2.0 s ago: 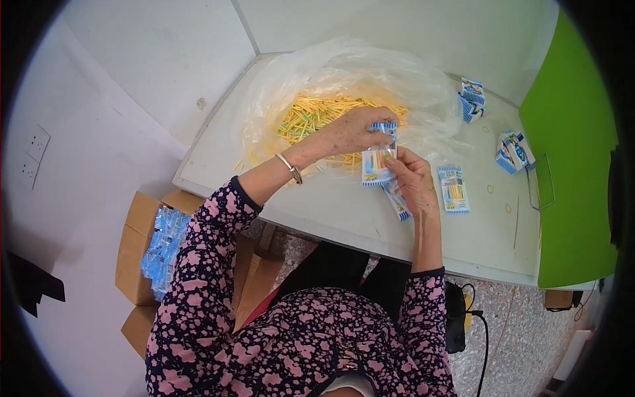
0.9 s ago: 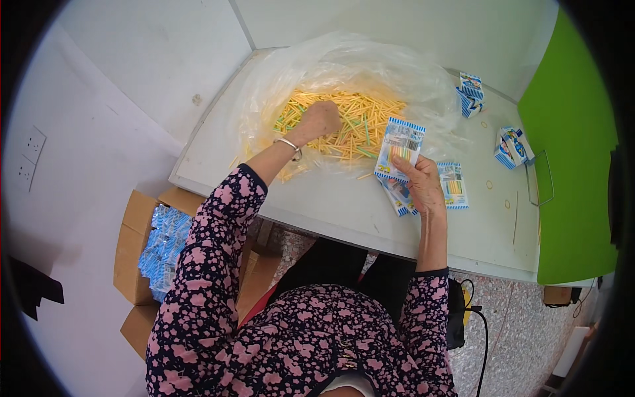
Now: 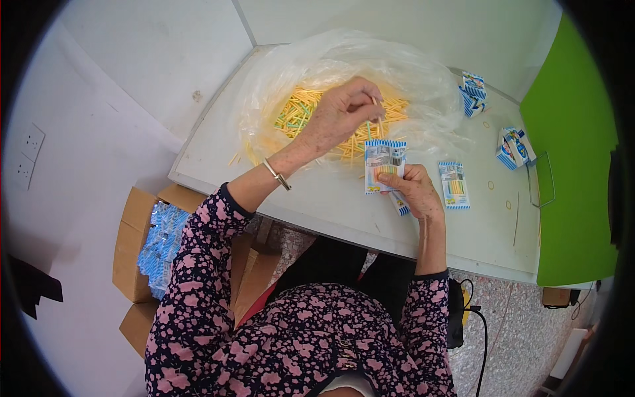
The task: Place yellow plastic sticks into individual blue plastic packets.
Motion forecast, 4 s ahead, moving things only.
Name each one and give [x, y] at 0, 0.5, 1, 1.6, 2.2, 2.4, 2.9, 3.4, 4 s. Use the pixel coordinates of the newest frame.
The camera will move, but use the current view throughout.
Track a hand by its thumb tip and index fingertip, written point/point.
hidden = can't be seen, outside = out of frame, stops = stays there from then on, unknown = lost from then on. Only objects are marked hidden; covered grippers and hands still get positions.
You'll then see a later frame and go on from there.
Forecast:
blue striped plastic packet: [385, 166] [384, 168] [459, 182] stops
blue striped plastic packet: [403, 200] [403, 200] [403, 200] [410, 167] [378, 174] [362, 174] [360, 170] [365, 170] [392, 135]
left hand: [381, 114]/[378, 107] [388, 143]/[391, 142] [371, 134]/[372, 135] [393, 152]/[391, 144] [380, 155]/[377, 146] [364, 158]/[362, 150] [316, 117]/[322, 112] [324, 110]/[326, 105] [336, 71]/[338, 77]
right hand: [379, 176]/[376, 174] [380, 177]/[377, 176] [456, 183]/[468, 180] [425, 171]/[431, 164] [398, 171]/[398, 171] [381, 175]/[384, 184] [376, 175]/[384, 189] [374, 176]/[384, 190] [394, 141]/[386, 140]

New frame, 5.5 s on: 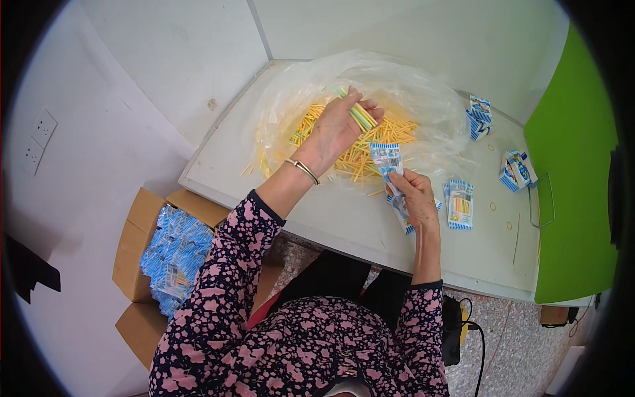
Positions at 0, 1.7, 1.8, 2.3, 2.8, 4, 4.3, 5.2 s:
blue striped plastic packet: [390, 169] [386, 194] [386, 194] [387, 195] [394, 178] [405, 182] [403, 185] [465, 203]
bunch of yellow and green sticks: [359, 113] [374, 137] [374, 138] [382, 163] [392, 183] [403, 186] [401, 189] hidden
left hand: [353, 90]/[360, 98] [382, 119]/[390, 135] [382, 121]/[390, 137] [393, 151]/[399, 158] [397, 157]/[400, 150] [402, 167]/[410, 154] [406, 174]/[412, 158] [387, 166]/[387, 159]
right hand: [390, 176]/[385, 175] [390, 189]/[387, 199] [391, 189]/[387, 198] [393, 188]/[384, 187] [401, 177]/[392, 170] [398, 191]/[393, 187] [399, 194]/[395, 191] [421, 201]/[430, 189]

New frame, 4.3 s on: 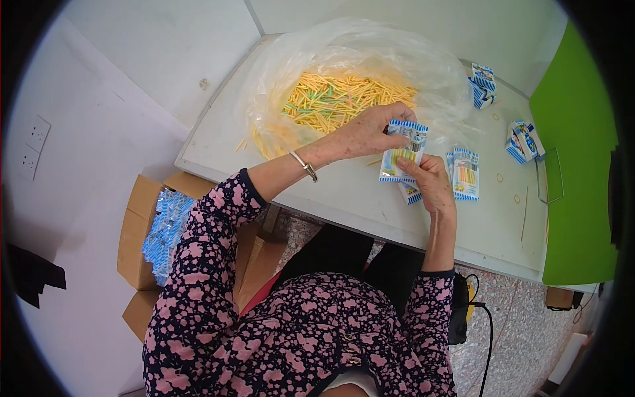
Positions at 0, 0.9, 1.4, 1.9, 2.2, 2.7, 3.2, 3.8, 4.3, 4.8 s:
blue striped plastic packet: [403, 152] [471, 173] stops
blue striped plastic packet: hidden [412, 166] [420, 155] [395, 166] [370, 166] [368, 161] [370, 159] [397, 122] [401, 104] [404, 107]
bunch of yellow and green sticks: hidden hidden hidden hidden hidden hidden hidden [329, 74] [372, 107] [373, 110]
left hand: [407, 141]/[412, 124] [386, 133]/[386, 125] [403, 146]/[402, 140] [392, 146]/[393, 142] [369, 150]/[364, 147] [327, 110]/[331, 100] [331, 106]/[333, 100] [333, 65]/[333, 71] [374, 94]/[374, 97] [378, 99]/[376, 99]
right hand: [400, 162]/[395, 160] [425, 171]/[434, 158] [426, 159]/[431, 152] [401, 158]/[400, 161] [376, 163]/[378, 172] [378, 164]/[377, 173] [377, 161]/[384, 178] [397, 129]/[388, 129] [395, 109]/[385, 104] [399, 111]/[389, 105]

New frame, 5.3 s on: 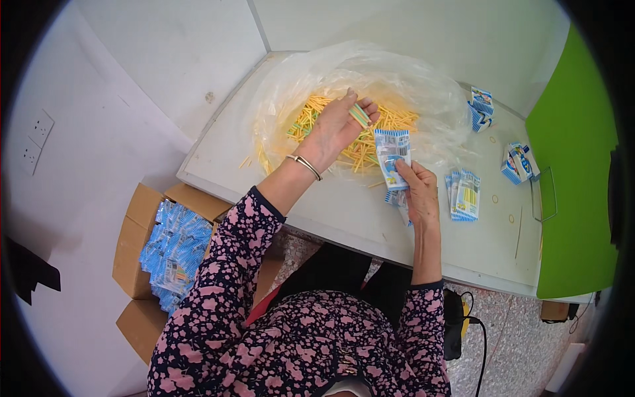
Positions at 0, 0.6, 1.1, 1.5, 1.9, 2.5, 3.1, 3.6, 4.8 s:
blue striped plastic packet: [394, 159] [392, 177] [393, 179] [396, 171] [421, 167] [421, 168] [417, 170] [407, 175] [394, 186]
bunch of yellow and green sticks: [359, 115] [382, 129] [390, 154] [397, 176] hidden hidden hidden hidden hidden
a few yellow sticks: hidden hidden hidden hidden hidden hidden hidden [364, 130] [397, 147]
left hand: [349, 91]/[357, 97] [383, 105]/[389, 113] [393, 133]/[399, 144] [402, 156]/[407, 141] [364, 151]/[364, 145] [358, 156]/[355, 150] [365, 153]/[363, 151] [361, 141]/[352, 135] [404, 155]/[401, 159]
right hand: [399, 163]/[394, 166] [398, 179]/[390, 185] [399, 181]/[390, 183] [402, 178]/[393, 174] [421, 170]/[413, 164] [420, 170]/[412, 165] [416, 170]/[409, 165] [405, 176]/[398, 172] [390, 186]/[384, 183]

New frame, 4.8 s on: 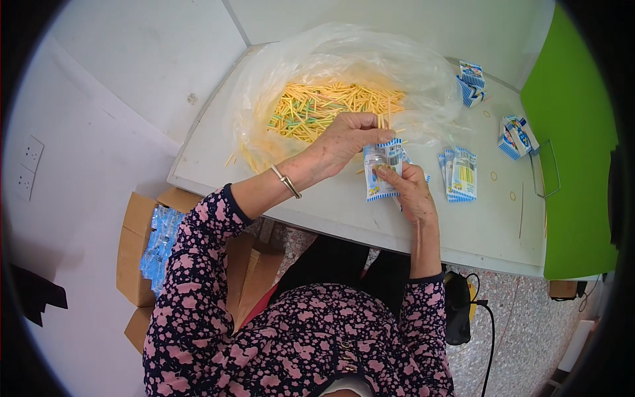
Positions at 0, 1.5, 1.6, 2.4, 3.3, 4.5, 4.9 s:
blue striped plastic packet: [384, 170] [382, 169] [383, 168] [382, 149] [381, 155] [466, 174] [466, 174]
blue striped plastic packet: hidden hidden hidden hidden hidden [402, 163] [391, 177]
a few yellow sticks: [382, 129] [384, 147] hidden hidden hidden hidden hidden
left hand: [390, 136]/[388, 141] [391, 127]/[390, 134] [391, 131]/[391, 135] [382, 146]/[381, 133] [391, 152]/[392, 130] [384, 149]/[383, 138] [379, 170]/[380, 164]
right hand: [379, 171]/[374, 167] [379, 170]/[372, 165] [379, 169]/[373, 164] [390, 157]/[381, 151] [383, 166]/[379, 158] [417, 170]/[423, 160] [393, 180]/[398, 172]

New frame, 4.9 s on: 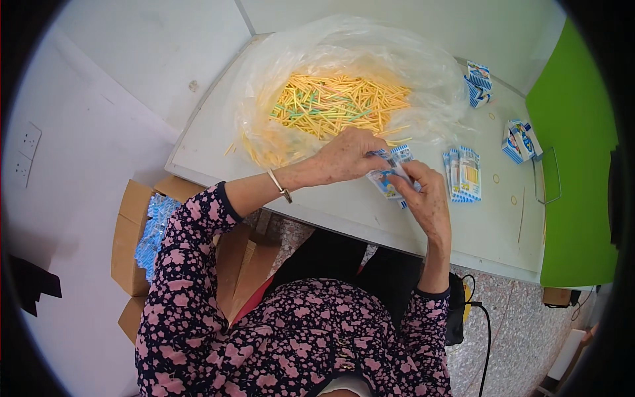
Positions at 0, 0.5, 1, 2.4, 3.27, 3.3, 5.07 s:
blue striped plastic packet: [393, 173] [369, 178] [365, 173] [383, 154] [382, 102] [383, 101] [379, 149]
bunch of yellow and pink sticks: hidden hidden hidden [337, 77] [351, 96] [351, 95] [348, 90]
left hand: [381, 165]/[382, 158] [364, 162]/[364, 154] [331, 120]/[337, 101] [340, 86]/[335, 93] [357, 91]/[364, 98] [357, 89]/[364, 97] [346, 66]/[357, 78]
right hand: [394, 176]/[399, 168] [375, 174]/[389, 187] [375, 174]/[390, 185] [384, 160]/[381, 165] [384, 104]/[378, 97] [386, 103]/[381, 96] [382, 151]/[377, 157]

